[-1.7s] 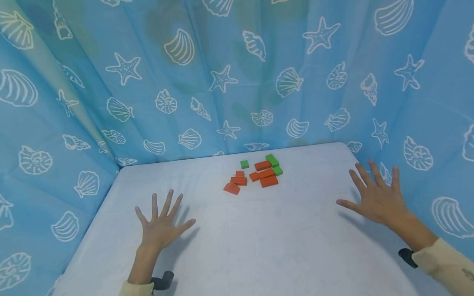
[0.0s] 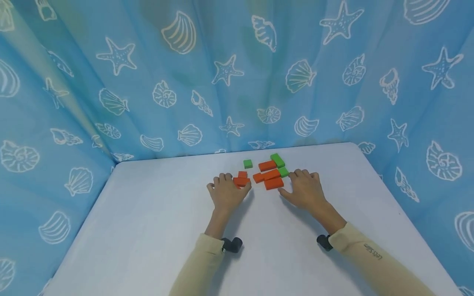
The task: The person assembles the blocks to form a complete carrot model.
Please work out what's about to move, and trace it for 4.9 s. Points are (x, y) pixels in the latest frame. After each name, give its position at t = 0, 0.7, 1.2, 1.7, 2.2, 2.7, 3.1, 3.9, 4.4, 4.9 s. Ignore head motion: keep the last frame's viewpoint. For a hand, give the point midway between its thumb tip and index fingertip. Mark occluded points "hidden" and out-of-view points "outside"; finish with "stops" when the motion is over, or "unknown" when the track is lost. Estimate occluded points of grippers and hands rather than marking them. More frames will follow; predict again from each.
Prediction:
orange rectangular block: (241, 182) (245, 177) (239, 207) (238, 213) stops
orange rectangular block: (274, 183) (274, 183) (274, 183) (274, 183) (274, 182) (277, 185) (270, 196) (250, 207) (247, 209) (247, 211)
left hand: (244, 180) (248, 179) (244, 205) (243, 210) stops
right hand: (287, 182) (282, 183) (278, 182) (279, 182) (279, 184) (279, 185) (273, 195) (253, 206) (250, 209) (250, 209)

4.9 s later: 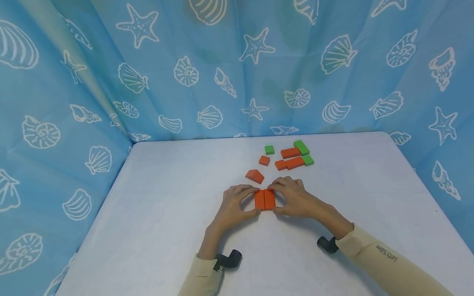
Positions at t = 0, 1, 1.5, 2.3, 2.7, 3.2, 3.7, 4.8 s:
orange rectangular block: (294, 163) (294, 163) (294, 164) (292, 174) (287, 184) (283, 194) (281, 198) (280, 201)
right hand: (272, 198) (298, 161) (297, 165) (293, 174) (288, 184) (283, 193) (281, 196) (285, 179)

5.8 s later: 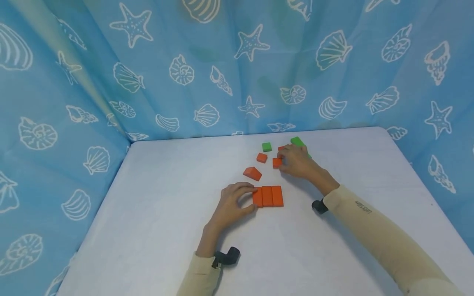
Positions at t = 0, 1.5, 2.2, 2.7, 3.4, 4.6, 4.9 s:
small orange square block: (277, 163) (270, 204) (267, 210) stops
small orange square block: (261, 158) (261, 158) (261, 158) (261, 158) (261, 158) (268, 159) (270, 167)
right hand: (281, 163) (275, 203) (272, 209) (271, 207) (270, 157) (271, 160) (274, 167)

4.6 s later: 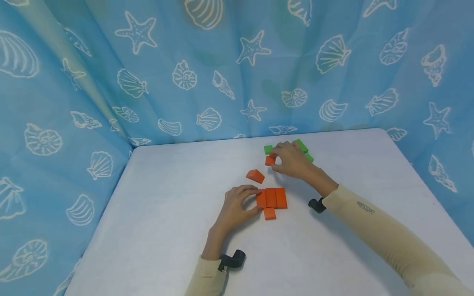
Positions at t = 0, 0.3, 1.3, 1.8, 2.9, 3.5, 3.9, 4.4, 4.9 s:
orange rectangular block: (290, 152) (290, 152) (290, 152) (290, 152) (290, 152) (290, 152) (290, 152) (288, 152) (293, 161)
small orange square block: (270, 161) (273, 169) (284, 208) (282, 211) stops
right hand: (274, 162) (276, 169) (286, 207) (284, 209) (287, 199) (299, 155) (297, 150) (295, 153) (298, 162)

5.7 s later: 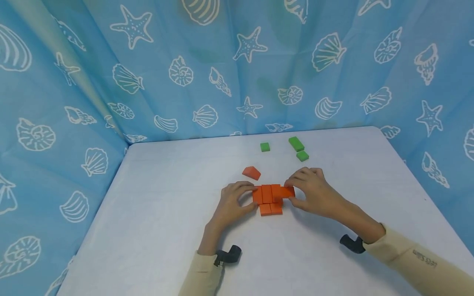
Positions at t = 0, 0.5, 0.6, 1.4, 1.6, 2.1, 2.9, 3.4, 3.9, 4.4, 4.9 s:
orange rectangular block: (284, 192) (275, 212) (273, 215) (271, 219) stops
orange triangular block: (252, 173) (252, 173) (252, 173) (252, 173) (252, 173) (252, 173) (250, 171) (254, 172) (254, 175) (259, 174) (275, 190)
right hand: (289, 192) (281, 210) (280, 212) (278, 217) (278, 217) (273, 189) (253, 170) (255, 174) (256, 176) (262, 175) (277, 191)

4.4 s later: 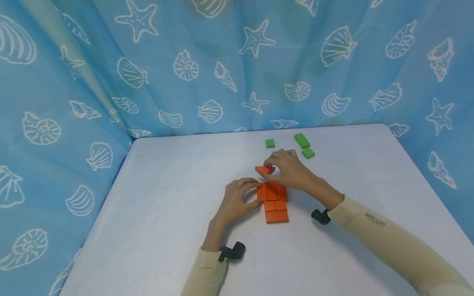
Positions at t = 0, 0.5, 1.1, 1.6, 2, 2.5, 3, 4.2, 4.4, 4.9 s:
orange triangular block: (264, 171) (281, 188) (283, 219) (279, 225) stops
green rectangular block: (302, 141) (302, 141) (302, 141) (302, 141) (302, 141) (302, 141) (302, 141) (301, 141) (296, 144) (280, 161)
right hand: (267, 172) (283, 189) (287, 218) (284, 224) (283, 223) (286, 210) (306, 152) (305, 144) (301, 146) (286, 162)

